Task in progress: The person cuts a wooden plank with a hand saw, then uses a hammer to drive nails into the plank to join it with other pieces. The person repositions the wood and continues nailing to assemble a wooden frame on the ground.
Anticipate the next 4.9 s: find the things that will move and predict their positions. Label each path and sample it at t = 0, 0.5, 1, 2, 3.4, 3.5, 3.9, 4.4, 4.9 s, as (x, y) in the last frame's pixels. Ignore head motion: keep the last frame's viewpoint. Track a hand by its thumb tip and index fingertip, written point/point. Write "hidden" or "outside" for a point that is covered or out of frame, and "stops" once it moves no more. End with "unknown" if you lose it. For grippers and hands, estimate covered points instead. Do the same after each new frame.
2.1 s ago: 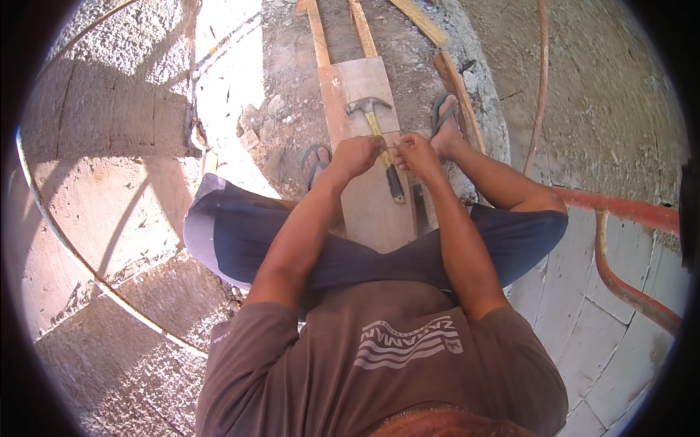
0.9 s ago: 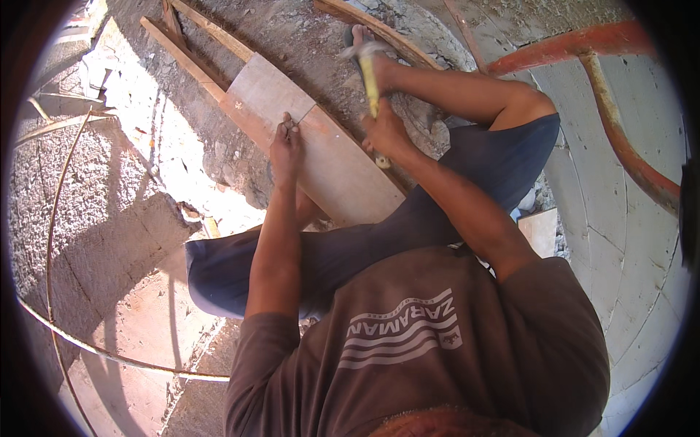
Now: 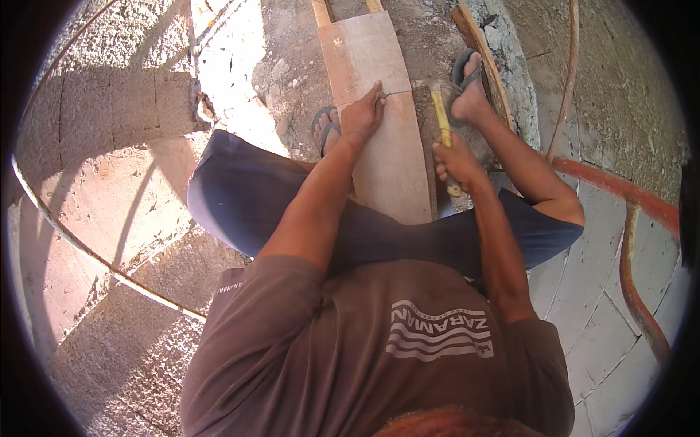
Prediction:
claw hammer with yellow handle: (442, 122) (473, 108) (440, 126) outside (408, 20) (408, 12) (430, 39) (449, 19) (427, 7)
small metal nail: (382, 96) (383, 97) (383, 98) (376, 24) (380, 16) stops
left hand: (383, 100)/(378, 83) (385, 101)/(379, 82) (382, 101)/(378, 84) (376, 37)/(368, 21) (382, 26)/(381, 23) (384, 25)/(383, 22) (381, 21)/(381, 19) outside outside
right hand: (440, 136)/(441, 138) (455, 127)/(455, 132) (431, 144)/(433, 147) outside (420, 41)/(434, 41) (422, 37)/(433, 38) (443, 66)/(448, 64) (446, 48)/(445, 45) (415, 10)/(419, 11)

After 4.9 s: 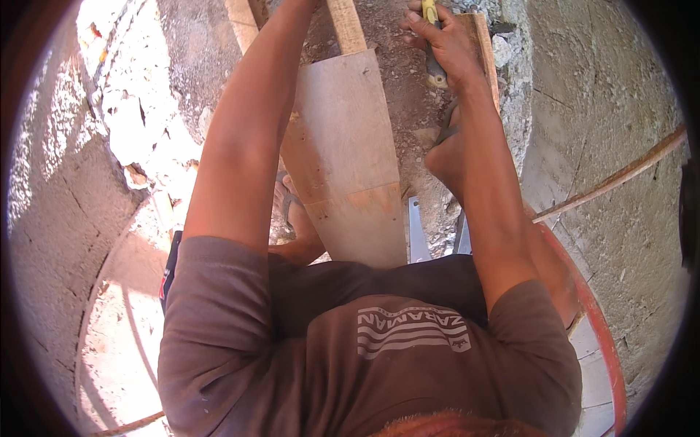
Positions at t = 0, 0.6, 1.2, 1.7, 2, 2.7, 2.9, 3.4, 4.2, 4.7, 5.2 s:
claw hammer with yellow handle: (430, 15) (505, 9) (525, 177) (473, 186) (446, 163) (454, 174) (438, 185) (433, 189) (557, 212) (546, 211) (540, 223)
left hand: outside outside outside (358, 38)/(354, 22) (381, 84)/(373, 78) (375, 157)/(376, 150) (377, 156)/(376, 148) (377, 151)/(375, 145) (363, 115)/(368, 86) stops
right hand: (410, 19)/(412, 14) (477, 17)/(479, 0) (492, 205)/(492, 177) (448, 213)/(447, 188) (428, 195)/(427, 172) (457, 222)/(463, 195) (450, 229)/(455, 204) (447, 222)/(456, 202) (518, 242)/(510, 221) (501, 239)/(500, 216) (503, 239)/(499, 210)

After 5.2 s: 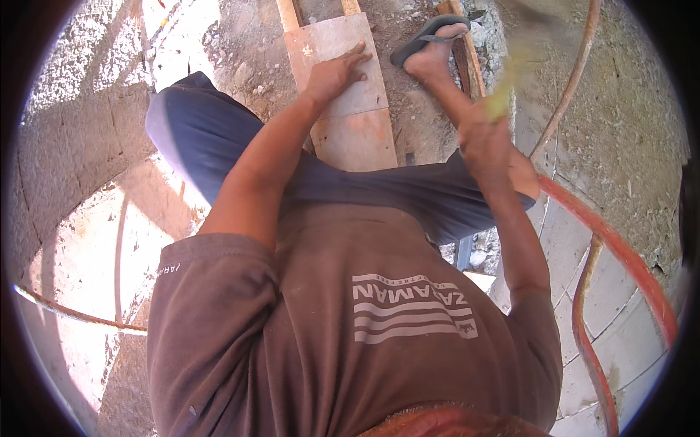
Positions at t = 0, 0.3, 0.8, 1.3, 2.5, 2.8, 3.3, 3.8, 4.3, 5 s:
claw hammer with yellow handle: (502, 93) (525, 47) (504, 51) (476, 60) (454, 131) (452, 117) (447, 107) (448, 115) (421, 80) outside
left hand: (365, 77)/(368, 55) (363, 79)/(365, 58) (363, 78)/(364, 45) (360, 72)/(363, 47) outside outside unknown
right hand: (471, 108)/(466, 94) (508, 90)/(495, 86) (494, 107)/(482, 104) (477, 106)/(473, 105) (447, 162)/(446, 159) (441, 145)/(439, 138) (437, 133)/(436, 133) (438, 134)/(435, 132) (416, 98)/(413, 97) outside

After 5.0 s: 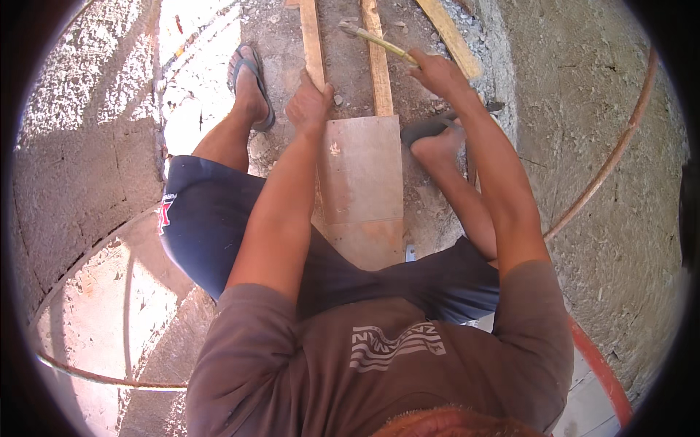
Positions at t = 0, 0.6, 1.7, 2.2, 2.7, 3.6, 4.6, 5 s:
claw hammer with yellow handle: (389, 47) (423, 79) (435, 126) (435, 168) (442, 173) (465, 154) (429, 163) (450, 160)
left hand: (330, 86)/(302, 71) (344, 103)/(323, 76) (384, 119)/(383, 114) (384, 114)/(384, 109) (372, 105)/(371, 100) (362, 30)/(349, 33) (362, 31)/(355, 36) (362, 34)/(355, 34)
right hand: (412, 70)/(416, 60) (406, 113)/(408, 109) (413, 154)/(417, 141) (431, 181)/(435, 167) (438, 187)/(439, 175) (450, 195)/(433, 194) (421, 210)/(413, 218) (442, 203)/(439, 202)

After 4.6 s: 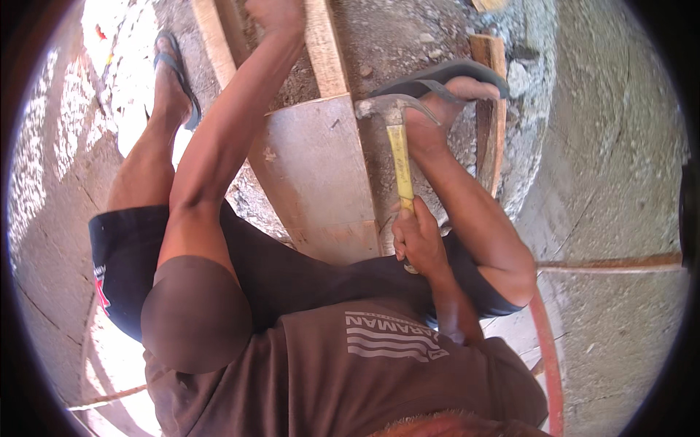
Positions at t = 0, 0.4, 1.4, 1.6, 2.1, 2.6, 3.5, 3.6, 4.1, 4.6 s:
claw hammer with yellow handle: (401, 169) (436, 165) (377, 149) stops
short thick yellowish timber piece: (489, 4) (489, 4) outside outside (578, 17) hidden (83, 245) (107, 218) (547, 150) (393, 118)
left hand: outside outside (276, 250)/(265, 206) (281, 251)/(271, 204) (216, 158)/(192, 83) unknown
right hand: (400, 208)/(392, 213) (430, 200)/(430, 189) (468, 1)/outside (458, 1)/outside (662, 164)/(663, 110) unknown

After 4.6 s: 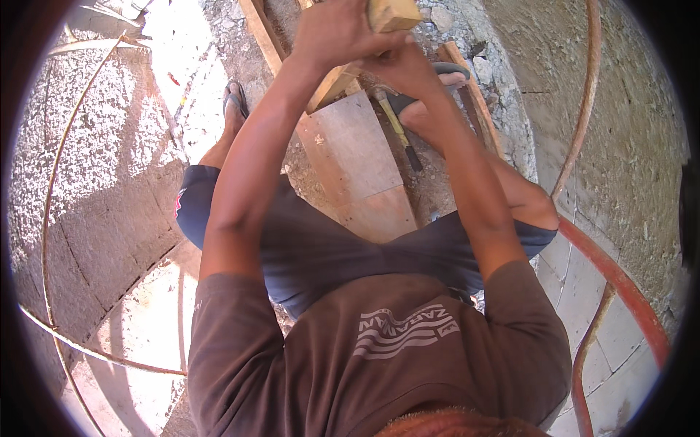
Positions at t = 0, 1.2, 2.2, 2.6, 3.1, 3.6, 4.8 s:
claw hammer with yellow handle: (397, 127) (397, 127) (407, 125) (400, 109) (424, 66) outside (523, 288)
short thick yellowish timber piece: (366, 49) (282, 48) (161, 131) (93, 279) (249, 284) hidden hidden
left hand: (410, 39)/outside outside (117, 85)/(118, 66) (79, 292)/(63, 263) (222, 242)/(208, 236) (238, 205)/(237, 201) (178, 253)/(189, 272)
right hand: (356, 65)/(357, 50) (411, 134)/(412, 125) (417, 151)/(421, 140) (403, 135)/(411, 129) (417, 93)/(426, 95) (388, 25)/(397, 31) (511, 304)/(515, 320)

